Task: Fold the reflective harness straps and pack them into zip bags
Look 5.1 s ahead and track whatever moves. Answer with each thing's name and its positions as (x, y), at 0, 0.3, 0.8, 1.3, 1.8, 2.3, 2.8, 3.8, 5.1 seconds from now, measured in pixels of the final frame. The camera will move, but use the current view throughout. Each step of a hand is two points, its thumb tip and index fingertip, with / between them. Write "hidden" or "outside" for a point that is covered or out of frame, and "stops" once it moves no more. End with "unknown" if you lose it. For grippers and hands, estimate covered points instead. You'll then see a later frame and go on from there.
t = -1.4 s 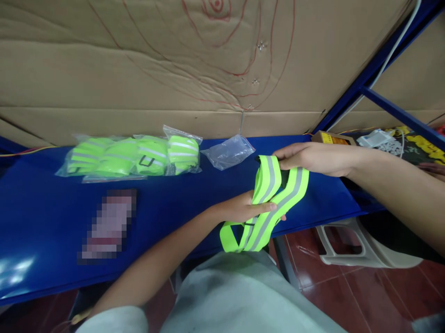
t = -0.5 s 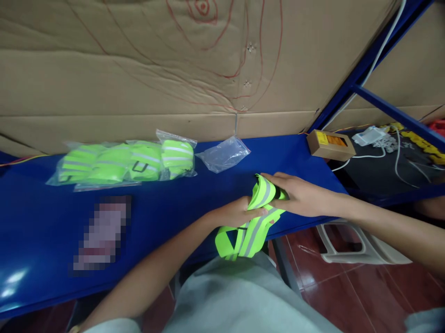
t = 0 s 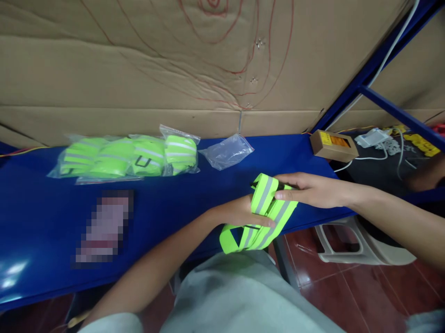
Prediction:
neon green reflective harness: (263, 215) (262, 210) (261, 207) (257, 208) (255, 210) (252, 213) (252, 210) (263, 212) (243, 219)
left hand: (276, 225)/(281, 207) (273, 219)/(278, 203) (273, 216)/(277, 200) (270, 213)/(271, 163) (269, 205)/(266, 180) (264, 196)/(259, 171) (267, 196)/(260, 170) (274, 221)/(276, 215) (263, 209)/(260, 204)
right hand: (275, 200)/(266, 198) (269, 188)/(269, 196) (269, 182)/(272, 192) (260, 178)/(255, 187) (269, 166)/(264, 167) (247, 193)/(256, 182) (246, 168)/(260, 170) (262, 171)/(261, 189) (244, 210)/(248, 181)

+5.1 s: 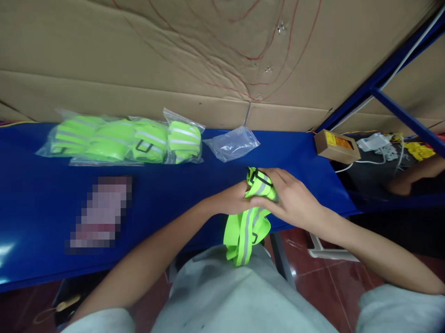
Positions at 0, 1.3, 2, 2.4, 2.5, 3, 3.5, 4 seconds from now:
neon green reflective harness: (251, 213) (257, 213) (260, 215) (262, 213) (263, 211) (265, 199) (271, 193) (266, 196)
left hand: (272, 204)/(267, 199) (273, 215)/(272, 204) (276, 217)/(276, 194) (279, 212)/(277, 196) (279, 209)/(277, 197) (279, 210)/(275, 200) (281, 215)/(271, 218) (279, 210)/(270, 215)
right hand: (254, 204)/(257, 175) (269, 175)/(265, 184) (253, 199)/(257, 172) (254, 190)/(260, 181) (254, 185)/(262, 179) (262, 172)/(278, 183) (272, 164)/(263, 176) (273, 165)/(269, 168)

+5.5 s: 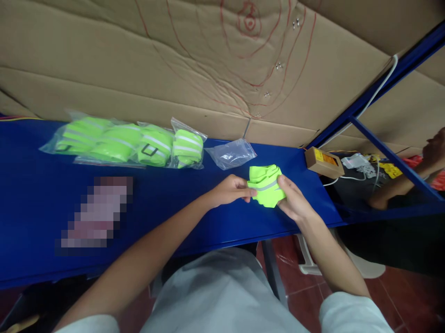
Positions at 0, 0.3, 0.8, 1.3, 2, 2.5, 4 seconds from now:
neon green reflective harness: (266, 185) (259, 178) (255, 179) (252, 169) (253, 175) (226, 139) (261, 155)
clear plastic zip bag: (232, 154) (232, 154) (232, 154) (232, 154) (232, 154) (232, 154) (230, 164)
left hand: (261, 193)/(253, 199) (254, 183)/(252, 171) (247, 188)/(253, 173) (246, 173)/(249, 168) (251, 175)/(250, 182) (220, 143)/(220, 145) (235, 176)/(233, 153)
right hand: (276, 175)/(262, 172) (272, 164)/(254, 167) (263, 191)/(241, 178) (255, 170)/(245, 166) (248, 179)/(251, 162) (258, 149)/(257, 148) (260, 160)/(267, 147)

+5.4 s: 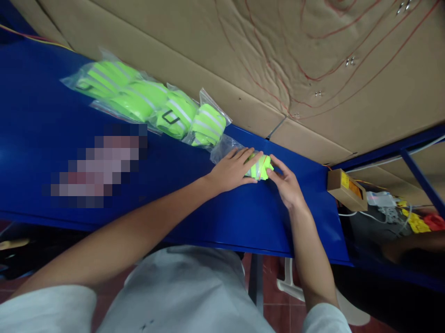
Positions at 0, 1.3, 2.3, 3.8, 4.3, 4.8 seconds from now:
neon green reflective harness: (259, 166) (238, 153) (251, 181) (256, 195) (256, 199) (255, 201)
clear plastic zip bag: (236, 155) (241, 158) (253, 175) (256, 191) (256, 194) (255, 197)
left hand: (255, 180)/(261, 153) (258, 174)/(271, 165) (255, 141)/(252, 150) (268, 164)/(264, 166) (268, 167)/(266, 171) (267, 171)/(264, 173)
right hand: (267, 169)/(270, 157) (275, 172)/(278, 155) (281, 163)/(280, 168) (274, 172)/(275, 174) (271, 174)/(270, 173) (268, 174)/(267, 175)

